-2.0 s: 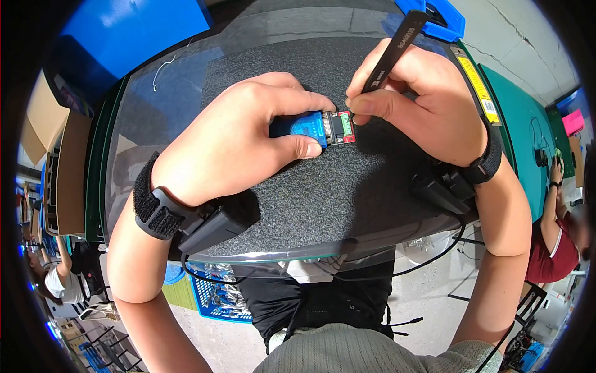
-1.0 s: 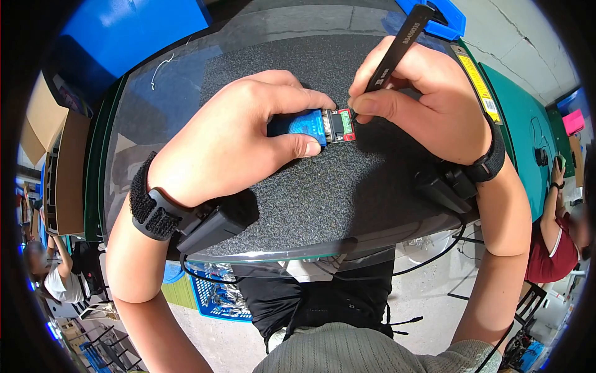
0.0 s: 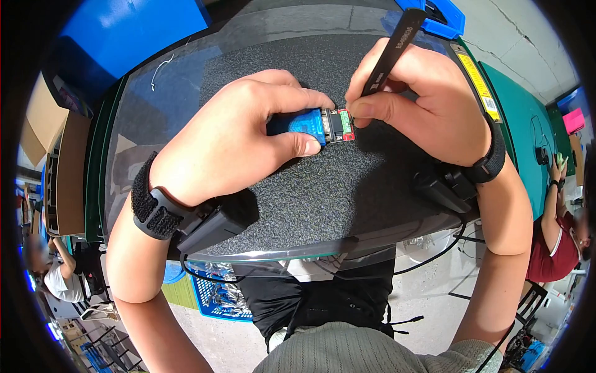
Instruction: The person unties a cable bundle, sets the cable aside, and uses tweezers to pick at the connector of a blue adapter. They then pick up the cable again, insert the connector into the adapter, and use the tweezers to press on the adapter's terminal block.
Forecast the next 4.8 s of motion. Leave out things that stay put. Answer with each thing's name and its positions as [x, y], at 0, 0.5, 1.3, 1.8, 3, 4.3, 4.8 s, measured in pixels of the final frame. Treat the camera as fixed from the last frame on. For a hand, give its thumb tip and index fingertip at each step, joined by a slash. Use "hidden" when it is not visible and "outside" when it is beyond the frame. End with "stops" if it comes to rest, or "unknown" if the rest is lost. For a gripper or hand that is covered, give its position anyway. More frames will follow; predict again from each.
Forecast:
black tweezers: [386, 63] [384, 60] [388, 65] [387, 70] [385, 71] [376, 66] [399, 46]
right hand: [359, 102]/[359, 95] [357, 99]/[358, 92] [361, 106]/[359, 98] [360, 111]/[358, 102] [359, 107]/[356, 100] [351, 105]/[355, 96] [371, 80]/[368, 68]

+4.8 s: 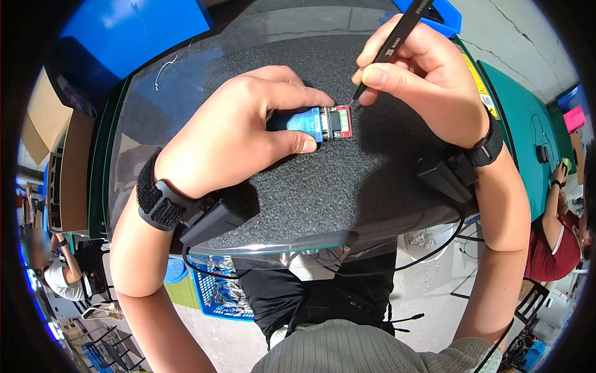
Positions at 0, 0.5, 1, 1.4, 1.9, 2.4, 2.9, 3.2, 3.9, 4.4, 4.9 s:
blue serial adapter with terminal block and coiled cable: [306, 123] [307, 123] [307, 122] [308, 103] [315, 74] stops
black tweezers: [391, 45] [392, 47] [387, 39] [412, 20] [501, 32] [485, 35] [492, 41] [491, 40] [491, 42] [491, 43] [496, 44]
right hand: [366, 77]/[362, 66] [361, 81]/[358, 69] [370, 57]/[363, 47] [396, 22]/[385, 16] [488, 40]/[482, 15] [443, 42]/[447, 22] [457, 48]/[441, 20] [457, 47]/[445, 21] [458, 48]/[450, 27] [457, 51]/[451, 28] [464, 50]/[455, 31]

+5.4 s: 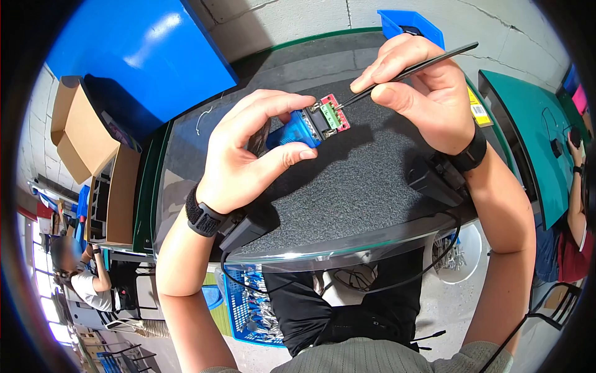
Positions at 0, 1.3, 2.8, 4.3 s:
blue serial adapter with terminal block and coiled cable: [300, 129] [298, 127] [297, 125] [301, 141]
black tweezers: [408, 73] [408, 75] [405, 74] [383, 92]
left hand: [315, 157]/[309, 105] [316, 156]/[305, 101] [314, 155]/[304, 99] [312, 164]/[314, 116]
right hand: [376, 95]/[371, 80] [373, 99]/[375, 82] [371, 102]/[373, 84] [349, 118]/[350, 102]

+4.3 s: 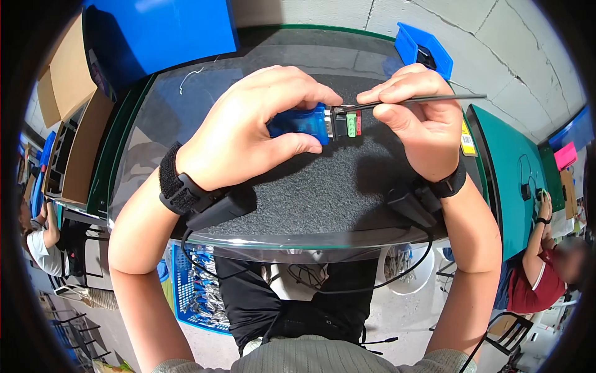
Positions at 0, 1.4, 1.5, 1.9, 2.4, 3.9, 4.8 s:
blue serial adapter with terminal block and coiled cable: [310, 123] [307, 115] [307, 116] [305, 112] [301, 99] [303, 97] [306, 96]
black tweezers: [413, 100] [414, 99] [413, 100] [416, 108] [412, 109] [416, 104] [384, 80]
left hand: [314, 150]/[334, 101] [313, 143]/[332, 91] [312, 141]/[331, 91] [310, 137]/[327, 88] [311, 126]/[319, 74] [314, 127]/[320, 72] [319, 125]/[321, 70]
right hand: [371, 113]/[378, 98] [379, 105]/[397, 96] [377, 106]/[394, 95] [374, 106]/[391, 97] [372, 117]/[388, 104] [373, 111]/[384, 96] [371, 93]/[375, 93]

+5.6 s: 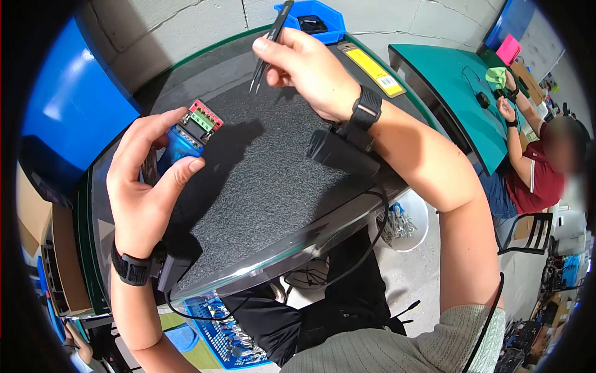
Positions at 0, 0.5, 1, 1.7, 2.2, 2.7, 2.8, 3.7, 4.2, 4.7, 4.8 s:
blue serial adapter with terminal block and coiled cable: [183, 145] [178, 142] [178, 142] [175, 147] [173, 148] [179, 145] [178, 145] [191, 153] [191, 155] [193, 150] [195, 150]
black tweezers: [270, 45] [250, 98] [258, 75] [261, 74] [264, 86] [268, 91] stops
left hand: [203, 165]/[183, 116] [199, 167]/[180, 113] [199, 168]/[180, 115] [199, 169]/[180, 116] [195, 169]/[178, 115] [200, 168]/[182, 117] [200, 170]/[182, 118] [205, 174]/[189, 128] unknown
right hand: [254, 45]/[260, 57] [241, 104]/[243, 106] [246, 78]/[245, 82] [269, 88]/[270, 73] [273, 87]/[268, 75] [252, 108]/[233, 78] [242, 132]/[211, 88] [232, 144]/[210, 122] [231, 145]/[211, 126] [232, 141]/[218, 121] [235, 140]/[221, 119]

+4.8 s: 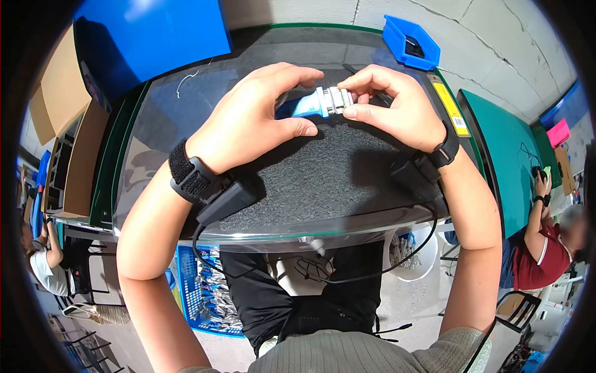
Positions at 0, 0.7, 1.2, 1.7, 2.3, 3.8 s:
blue serial adapter with terminal block and coiled cable: [309, 104] [309, 105] [312, 105] [315, 101] [332, 94] [332, 81]
left hand: [309, 130]/[320, 77] [287, 130]/[290, 72] [283, 132]/[272, 91] [281, 124]/[277, 90] [292, 109]/[297, 69] [289, 106]/[294, 59]
right hand: [350, 114]/[342, 91] [351, 112]/[343, 90] [352, 110]/[345, 90] [355, 107]/[347, 84] [356, 122]/[346, 73] [358, 102]/[352, 64]

